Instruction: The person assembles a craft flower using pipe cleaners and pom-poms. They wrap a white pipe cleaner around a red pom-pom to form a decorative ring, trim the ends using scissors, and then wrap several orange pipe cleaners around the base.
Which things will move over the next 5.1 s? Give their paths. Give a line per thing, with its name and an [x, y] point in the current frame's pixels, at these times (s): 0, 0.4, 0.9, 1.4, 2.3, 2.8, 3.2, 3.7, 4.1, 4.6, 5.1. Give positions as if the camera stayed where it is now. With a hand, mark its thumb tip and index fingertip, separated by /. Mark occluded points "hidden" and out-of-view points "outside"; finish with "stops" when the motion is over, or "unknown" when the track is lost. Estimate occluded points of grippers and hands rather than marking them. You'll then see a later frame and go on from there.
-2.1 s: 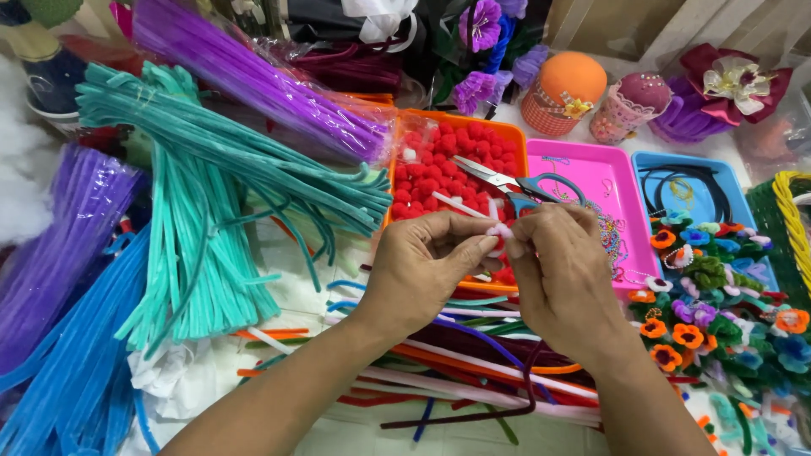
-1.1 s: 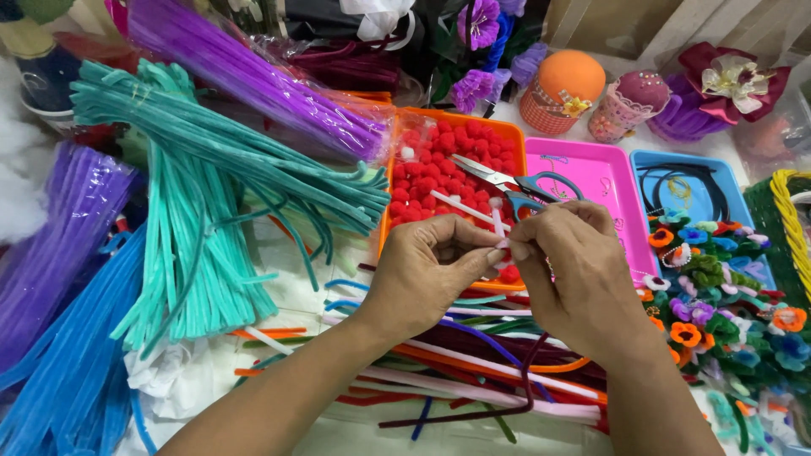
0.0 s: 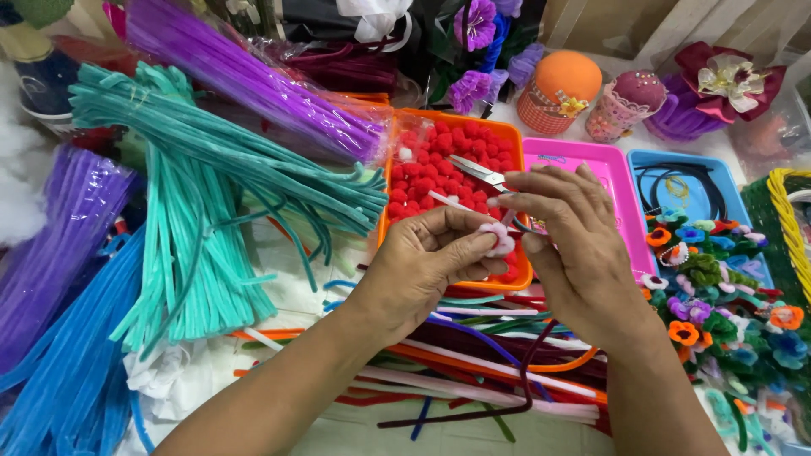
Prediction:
pale pink pipe-cleaner flower with red center: [497, 239] [495, 243] [501, 261] [500, 257] [503, 274] [498, 262] [498, 265] [494, 268] [489, 259] [493, 262] [489, 245]
left hand: [489, 239]/[493, 229] [486, 242]/[494, 233] [493, 267]/[513, 250] [496, 255]/[499, 241] [509, 284]/[512, 260] [504, 267]/[506, 254] [493, 261]/[507, 261] [494, 264]/[503, 266] [478, 256]/[490, 266] [481, 259]/[497, 259] [477, 248]/[503, 226]
right hand: [523, 234]/[500, 205] [507, 246]/[501, 256] [517, 265]/[482, 234] [506, 252]/[476, 253] [505, 269]/[497, 292] [504, 241]/[485, 220] [525, 262]/[514, 256] [505, 271]/[508, 267] [507, 273]/[501, 256] [530, 250]/[518, 260] [528, 236]/[521, 241]

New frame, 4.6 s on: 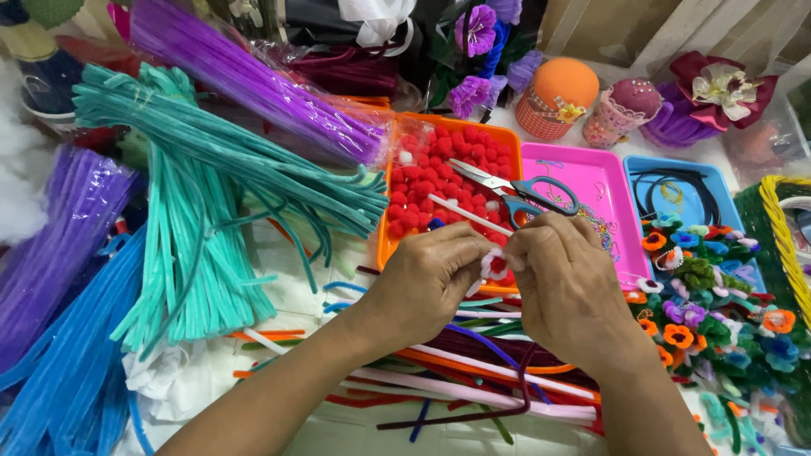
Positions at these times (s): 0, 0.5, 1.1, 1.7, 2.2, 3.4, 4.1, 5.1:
pale pink pipe-cleaner flower with red center: [494, 263] [491, 247] [492, 240] [485, 256] [473, 290] [457, 322] [470, 351] [465, 348]
left hand: [482, 260]/[499, 260] [478, 249]/[504, 228] [480, 255]/[502, 218] [470, 259]/[488, 237] [477, 295]/[483, 272] [464, 338]/[469, 320] [478, 359]/[469, 358] [473, 352]/[461, 356]
right hand: [530, 252]/[519, 262] [529, 238]/[522, 243] [502, 248]/[504, 254] [502, 253]/[502, 266] [485, 301]/[488, 304] [472, 342]/[444, 344] [504, 359]/[505, 340] [482, 354]/[473, 351]

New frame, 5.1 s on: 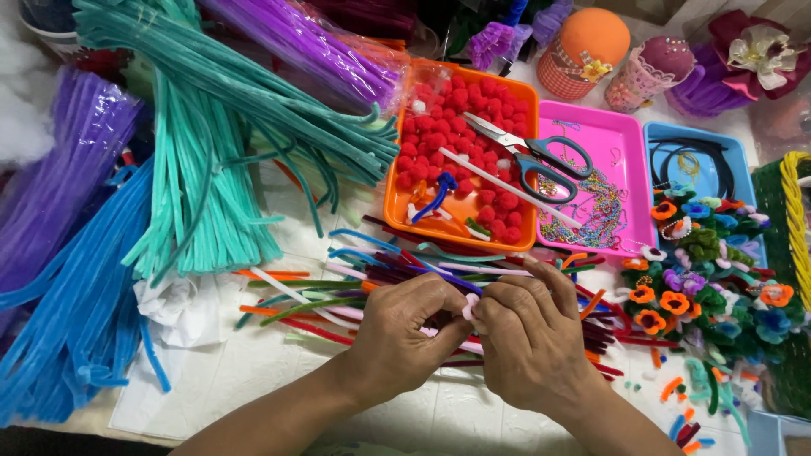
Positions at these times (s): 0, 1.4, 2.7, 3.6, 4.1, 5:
pale pink pipe-cleaner flower with red center: [470, 309] [475, 292] [466, 277] [465, 287] [466, 273] [471, 270]
left hand: [479, 313]/[466, 316] [474, 300]/[470, 291] [461, 280]/[461, 275] [468, 289]/[465, 284] [461, 275]/[457, 271] [466, 273]/[471, 260]
right hand: [488, 315]/[479, 312] [491, 301]/[494, 306] [491, 279]/[489, 294] [486, 282]/[487, 297] [488, 270]/[481, 281] [497, 264]/[486, 244]

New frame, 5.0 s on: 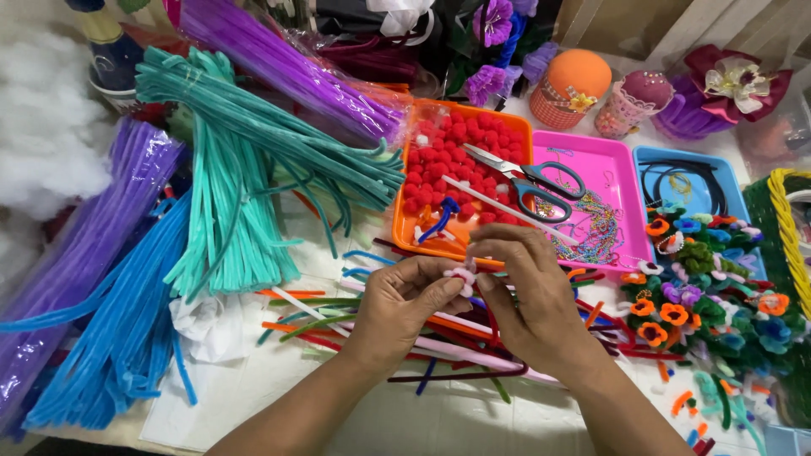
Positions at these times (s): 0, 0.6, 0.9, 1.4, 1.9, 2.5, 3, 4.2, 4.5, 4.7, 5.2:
pale pink pipe-cleaner flower with red center: [463, 279] [471, 281] [478, 268] [508, 237] [520, 219] [511, 213] [505, 212] [500, 218] [500, 216] [506, 213] [499, 219]
left hand: [459, 282]/[463, 272] [454, 289]/[480, 263] [486, 284]/[490, 255] [511, 239]/[516, 225] [516, 231]/[526, 203] [512, 220]/[518, 201] [500, 222]/[509, 209] [495, 213]/[502, 210] [492, 210]/[503, 204] [508, 217]/[513, 204] [507, 222]/[506, 207]
right hand: [484, 271]/[473, 254] [488, 285]/[491, 305] [495, 269]/[476, 284] [546, 225]/[525, 210] [539, 213]/[529, 204] [527, 222]/[521, 209] [516, 226]/[516, 216] [511, 225]/[503, 234] [511, 226]/[502, 225] [524, 221]/[515, 220] [515, 226]/[513, 209]

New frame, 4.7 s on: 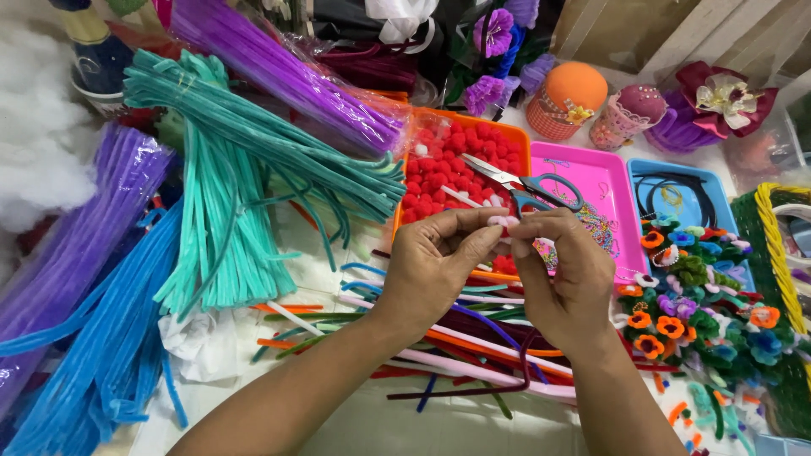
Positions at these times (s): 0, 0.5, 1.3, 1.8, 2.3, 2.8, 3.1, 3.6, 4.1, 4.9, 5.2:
left hand: [504, 229]/[509, 216] [503, 234]/[502, 218] [490, 240]/[503, 219] [497, 238]/[500, 214] [494, 246]/[501, 224] [501, 253]/[504, 227] [495, 234]/[506, 217] [492, 245]/[503, 227] [485, 243]/[498, 232] [500, 241]/[507, 228] [500, 244]/[502, 222]

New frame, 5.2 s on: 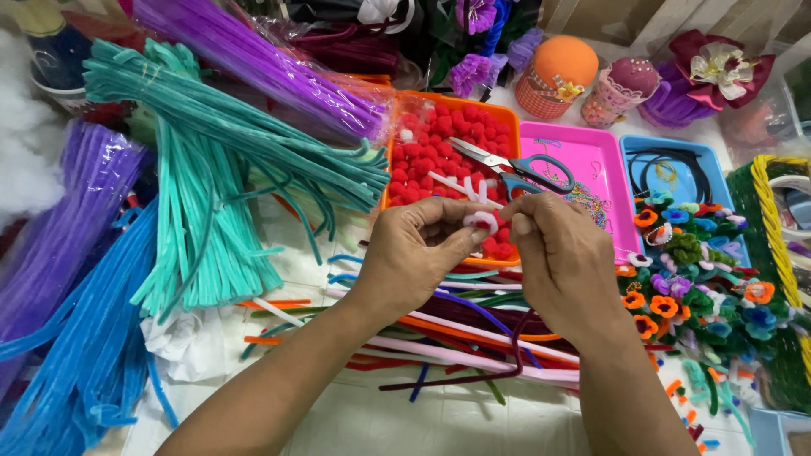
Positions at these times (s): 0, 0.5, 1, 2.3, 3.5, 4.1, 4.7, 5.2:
pale pink pipe-cleaner flower with red center: [482, 222] [488, 229] [482, 213] [488, 224] [512, 243] [482, 289] [488, 266] [509, 225]
left hand: [489, 232]/[490, 209] [492, 240]/[498, 216] [489, 219]/[487, 198] [490, 228]/[488, 217] [514, 249]/[518, 228] [481, 288]/[488, 279] [468, 261]/[483, 254] [498, 219]/[509, 216]
right hand: [523, 215]/[502, 218] [510, 222]/[502, 233] [502, 225]/[495, 232] [505, 234]/[504, 239] [515, 250]/[488, 257] [515, 296]/[505, 290] [506, 275]/[517, 263] [520, 233]/[527, 226]

